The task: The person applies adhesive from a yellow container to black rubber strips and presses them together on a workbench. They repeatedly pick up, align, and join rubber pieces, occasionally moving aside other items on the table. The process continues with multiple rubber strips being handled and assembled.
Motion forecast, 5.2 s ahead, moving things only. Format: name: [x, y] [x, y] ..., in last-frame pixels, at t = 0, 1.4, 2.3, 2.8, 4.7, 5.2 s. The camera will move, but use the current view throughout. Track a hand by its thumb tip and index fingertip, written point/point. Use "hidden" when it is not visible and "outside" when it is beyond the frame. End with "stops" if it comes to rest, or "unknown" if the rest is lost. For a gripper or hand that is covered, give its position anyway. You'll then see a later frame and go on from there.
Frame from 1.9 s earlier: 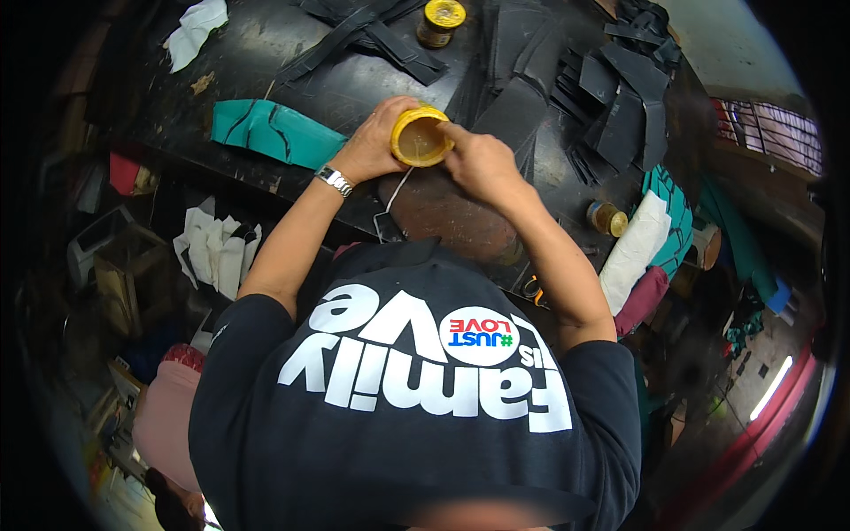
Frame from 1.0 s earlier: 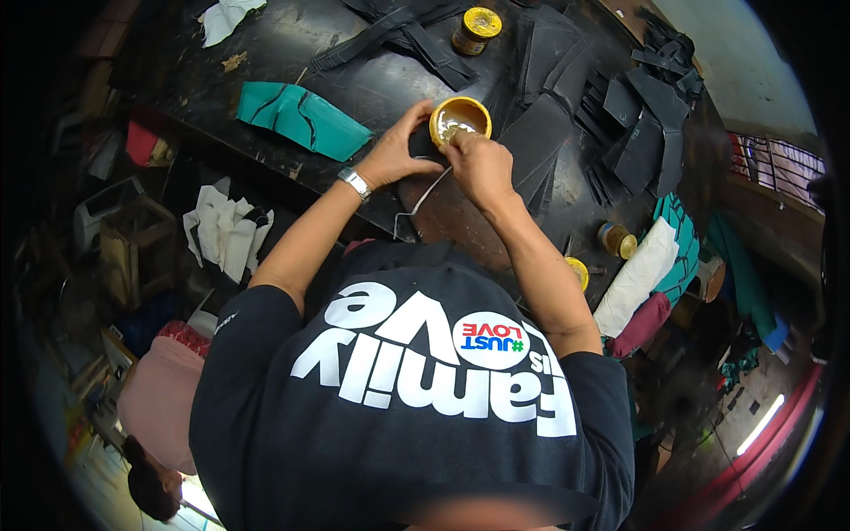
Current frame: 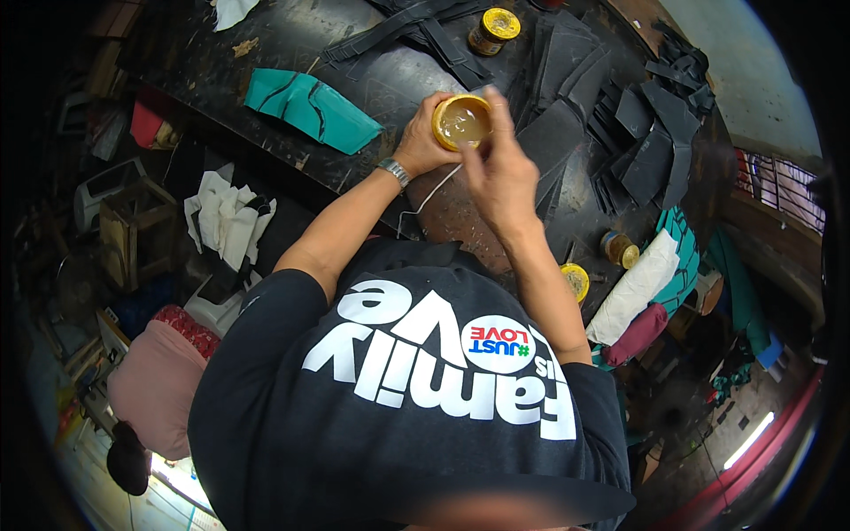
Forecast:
open yellow adhesive jar: [462, 123] [476, 140] [479, 149] [475, 143] [470, 137] [461, 126]
small lump of dried glue: hidden hidden hidden [535, 104] [504, 120] hidden
left hand: [472, 151]/[448, 94] [465, 156]/[468, 105] [468, 157]/[475, 114] [467, 157]/[468, 108] [462, 154]/[460, 101] [466, 149]/[448, 94]
right hand: [460, 142]/[482, 105] [501, 158]/[509, 142] [463, 165]/[465, 161] [549, 128]/[535, 118] [509, 139]/[512, 126] [456, 138]/[459, 129]

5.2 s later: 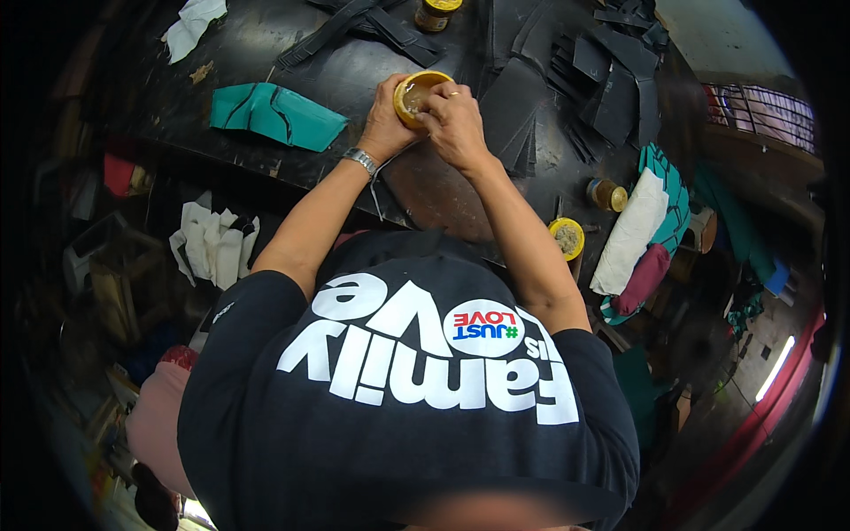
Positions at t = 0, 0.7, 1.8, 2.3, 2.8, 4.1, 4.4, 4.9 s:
open yellow adhesive jar: [422, 100] [414, 102] [442, 107] stops
small lump of dried glue: hidden hidden [596, 223] [600, 244] [634, 262] [648, 333] [657, 326] hidden
left hand: [433, 125]/[404, 75] [429, 128]/[398, 76] [573, 227]/[575, 219] [593, 238]/[593, 229] [628, 252]/[627, 245] [649, 327]/[646, 326] [655, 323]/[648, 321] [647, 326]/[650, 316]
right hand: [420, 114]/[422, 105] [429, 118]/[424, 108] [575, 271]/[613, 235] [574, 277]/[610, 255] [614, 289]/[644, 275] [645, 337]/[660, 331] [656, 326]/[667, 319] [655, 312]/[657, 305]

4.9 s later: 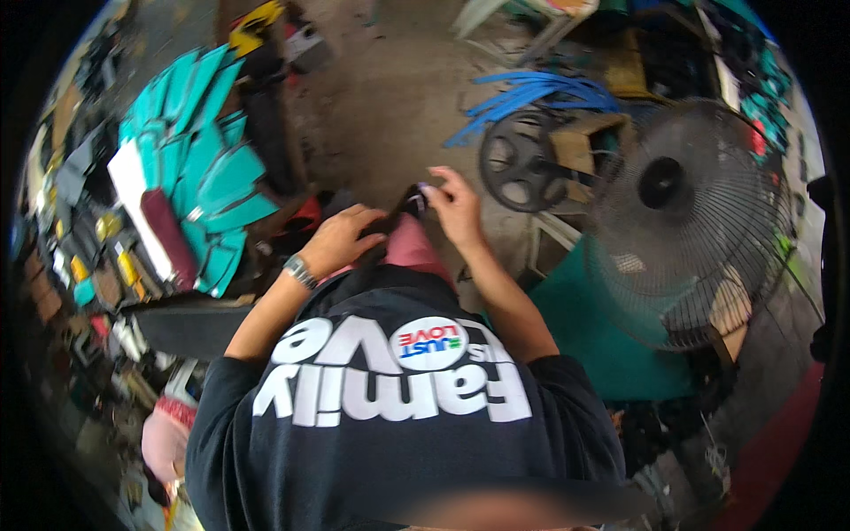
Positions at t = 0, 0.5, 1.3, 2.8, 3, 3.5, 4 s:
left hand: [379, 238]/[383, 213] [336, 194]/[338, 172] [385, 63]/[390, 48] [318, 220]/[315, 198] [327, 270]/[318, 249] [343, 326]/[332, 313] [286, 357]/[278, 349]
right hand: [427, 190]/[432, 172] [405, 159]/[385, 137] [461, 87]/[472, 67] [420, 94]/[420, 84] [453, 140]/[445, 117] [439, 190]/[421, 173] [310, 272]/[294, 265]

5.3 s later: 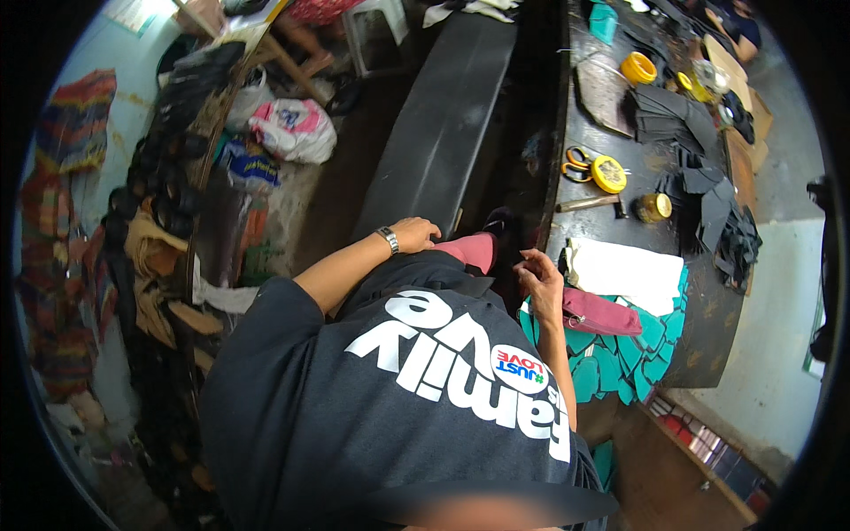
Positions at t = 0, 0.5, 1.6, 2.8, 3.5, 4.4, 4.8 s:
open yellow adhesive jar: [637, 69] [637, 69] [637, 69] [637, 69] [637, 69] [643, 93] [655, 170]
fanned stack of black rubber pieces: [671, 119] [671, 119] [671, 119] [671, 119] [655, 104] [659, 71] [659, 71]
left hand: [432, 248]/[436, 236] [509, 181]/[509, 183] [510, 130]/[502, 129] [530, 71]/[532, 74] [614, 80]/[644, 62] [619, 92]/[666, 84] [630, 176]/[677, 166]
right hand: [520, 271]/[523, 253] [600, 320]/[618, 298] [467, 296]/[471, 295] [609, 109]/[618, 105] [675, 115]/[700, 143] [624, 167]/[652, 178] [644, 160]/[660, 175]

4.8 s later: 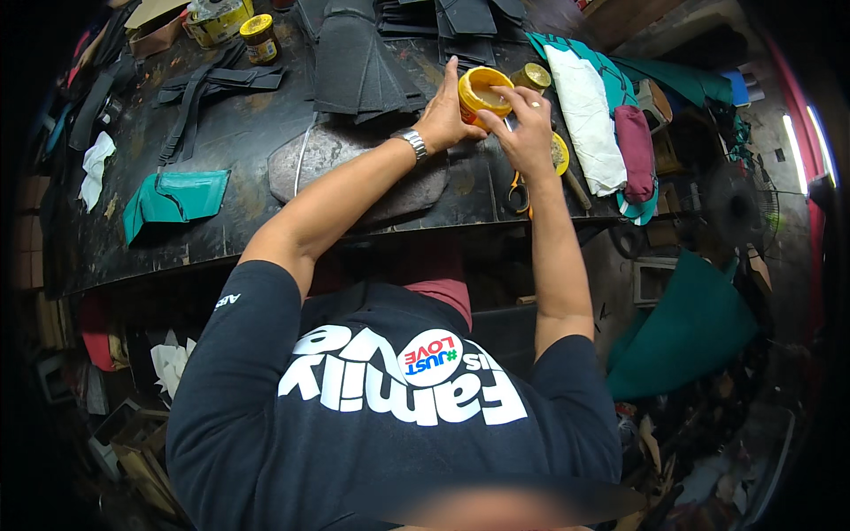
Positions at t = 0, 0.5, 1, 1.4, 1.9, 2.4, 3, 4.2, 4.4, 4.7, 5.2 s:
long black rubber strip: hidden hidden hidden hidden hidden [344, 142] [346, 200] stops
fanned stack of black rubber pieces: [356, 66] [356, 66] [356, 66] [349, 58] [327, 44] [340, 29] stops
left hand: [490, 133]/[457, 55] [320, 155]/[307, 126] [337, 85]/[306, 62] [371, 42]/[311, 26] [320, 27]/outside [332, 169]/[334, 149] [351, 190]/[362, 162] [344, 184]/[354, 160] [342, 184]/[353, 160] [339, 185]/[351, 162] [369, 158]/[390, 140]
right hand: [481, 114]/[498, 91] [459, 117]/[492, 95] [451, 133]/[499, 134] [363, 81]/[419, 32] [348, 78]/[414, 31] [396, 96]/[460, 75] [437, 144]/[442, 124] [394, 200]/[394, 164] [387, 207]/[389, 170] [399, 193]/[403, 159] [396, 198]/[395, 166]

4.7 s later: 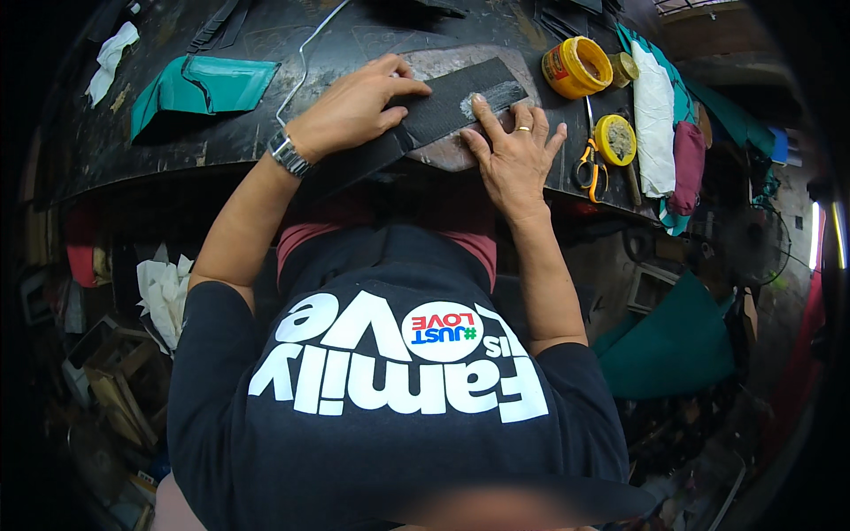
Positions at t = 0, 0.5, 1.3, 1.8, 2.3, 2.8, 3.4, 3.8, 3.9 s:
long black rubber strip: [405, 130] [403, 131] [408, 124] [411, 105] [413, 101] [436, 111] [453, 127] stops
left hand: [406, 110]/[425, 89] [442, 92]/[467, 78] [447, 80]/[469, 67] [433, 64]/[458, 47] [421, 64]/[443, 47] [447, 73]/[459, 60] [447, 73]/[461, 65] [477, 68]/[486, 56] [494, 71]/[507, 60]
right hand: [466, 135]/[478, 101] [463, 140]/[470, 106] [483, 127]/[493, 80] [548, 123]/[557, 90] [525, 133]/[539, 96] [553, 137]/[550, 90] [468, 156]/[502, 73] [482, 168]/[542, 101] [490, 174]/[551, 108]

